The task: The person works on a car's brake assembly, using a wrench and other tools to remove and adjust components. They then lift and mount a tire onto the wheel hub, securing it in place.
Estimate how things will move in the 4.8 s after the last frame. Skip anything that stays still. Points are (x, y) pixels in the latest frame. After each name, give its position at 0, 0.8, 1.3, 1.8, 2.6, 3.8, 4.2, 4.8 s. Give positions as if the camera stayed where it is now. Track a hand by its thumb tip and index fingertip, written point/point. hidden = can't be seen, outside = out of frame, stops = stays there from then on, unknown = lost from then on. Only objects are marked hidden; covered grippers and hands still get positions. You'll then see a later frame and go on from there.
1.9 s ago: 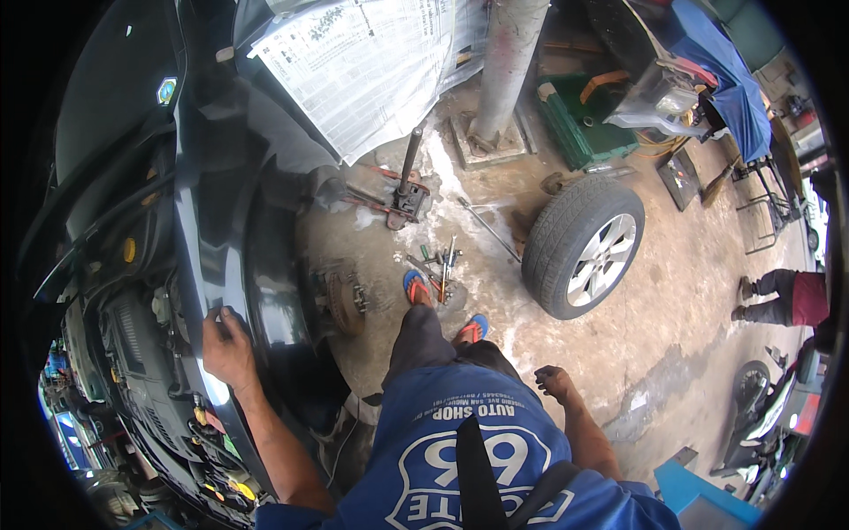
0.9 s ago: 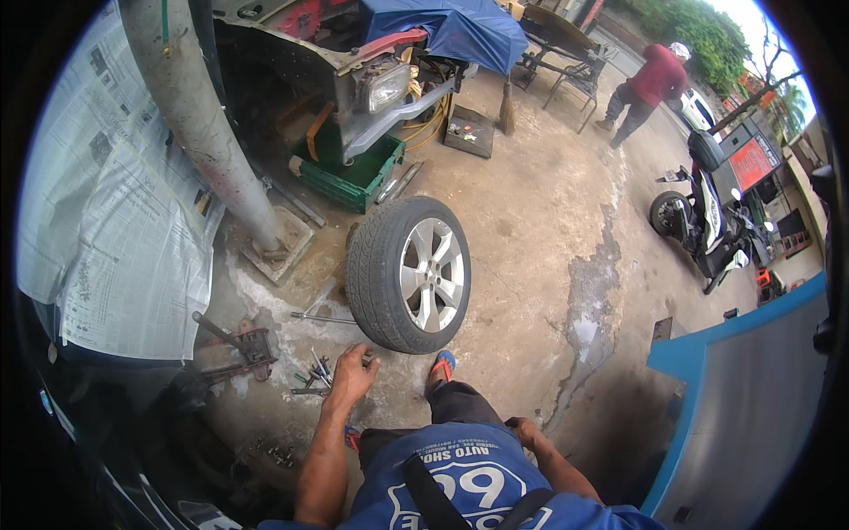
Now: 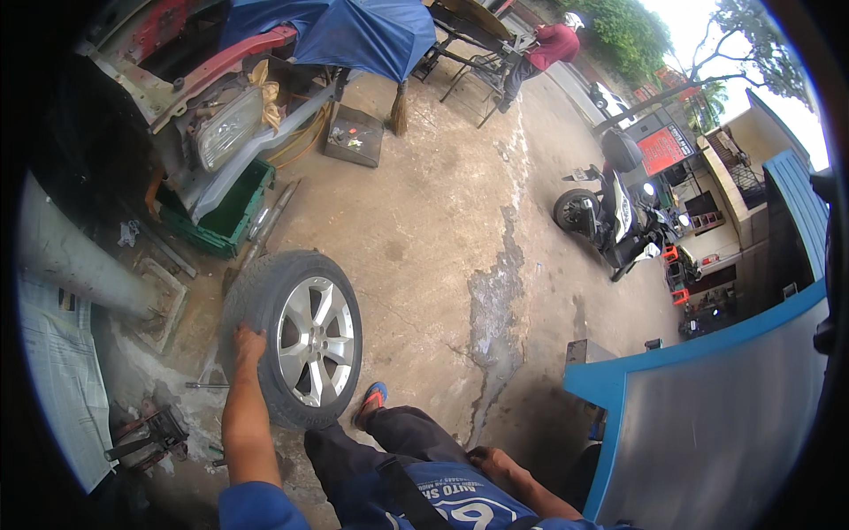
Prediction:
car tire with silver alloy rim: (292, 339) (284, 339) (287, 340) (300, 373) (369, 414) (360, 427) (356, 432) (326, 468)
left hand: (261, 329)/(239, 324) (248, 302)/(230, 303) (251, 315)/(236, 325) (297, 411)/(297, 421) (391, 478)/(380, 485) (444, 461)/(445, 453) (434, 456)/(440, 462) outside
right hand: (470, 457)/(466, 453) (518, 387)/(515, 387) (511, 383)/(506, 379) (484, 323)/(478, 323) (464, 371)/(453, 360) (391, 453)/(356, 436) (372, 471)/(341, 452) (351, 495)/(321, 471)

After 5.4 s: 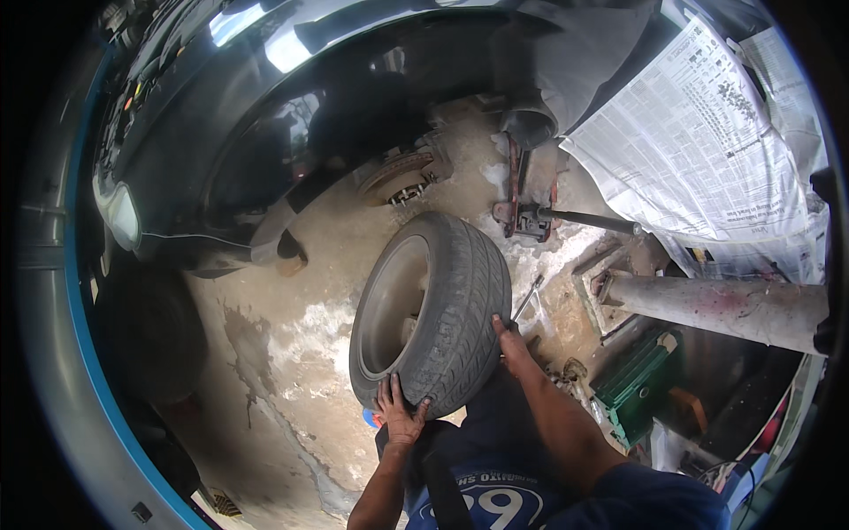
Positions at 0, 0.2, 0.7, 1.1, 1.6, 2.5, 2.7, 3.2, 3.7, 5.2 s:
car tire with silver alloy rim: (430, 315) (427, 295) (424, 259) (422, 230) (411, 203) (431, 201) (424, 198) (406, 189) (406, 185) (390, 193)
left hand: (432, 402)/(398, 373) (440, 359)/(404, 332) (485, 252)/(470, 224) (384, 271)/(369, 243) (332, 191)/(322, 179) (354, 207)/(336, 197) (342, 233)/(316, 237) (379, 274)/(390, 266) (377, 267)/(382, 252) (375, 238)/(383, 226)
right hand: (497, 321)/(505, 323) (499, 299)/(504, 307) (523, 282)/(509, 293) (490, 233)/(494, 257) (462, 202)/(475, 187) (433, 195)/(427, 181) (427, 189)/(421, 180) (449, 182)/(436, 169) (459, 185)/(457, 161) (451, 168)/(439, 159)

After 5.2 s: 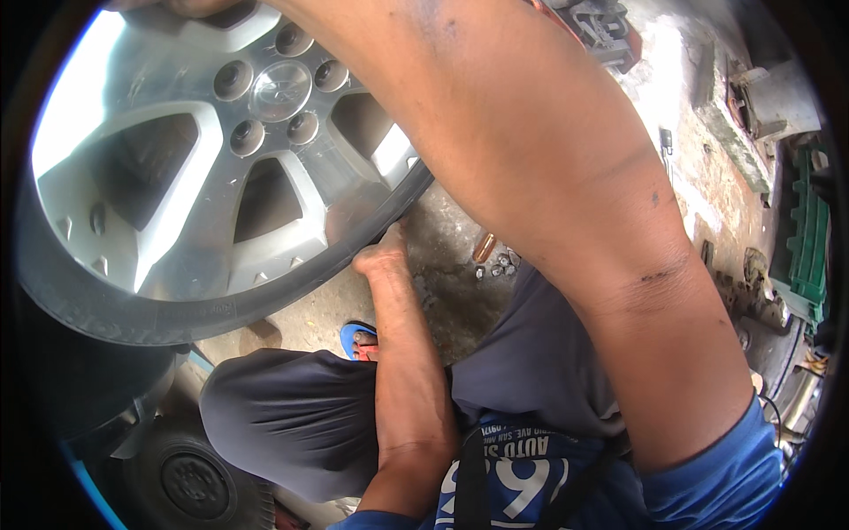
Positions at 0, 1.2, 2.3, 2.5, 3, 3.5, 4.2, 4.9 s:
car tire with silver alloy rim: (259, 119) (270, 116) (284, 108) (290, 96) (292, 80) (265, 116) (265, 121) (266, 108)

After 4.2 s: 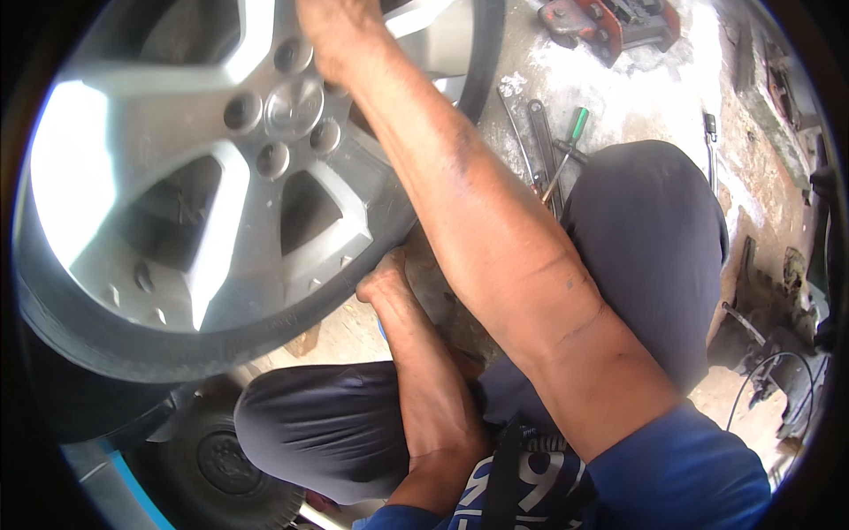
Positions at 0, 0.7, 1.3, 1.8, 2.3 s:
car tire with silver alloy rim: (276, 126) (273, 116) (270, 114) (274, 127) (248, 109)
left hand: (352, 267)/(358, 235) (308, 298)/(316, 262) (337, 280)/(341, 245) (311, 277)/(322, 248) (310, 279)/(317, 249)

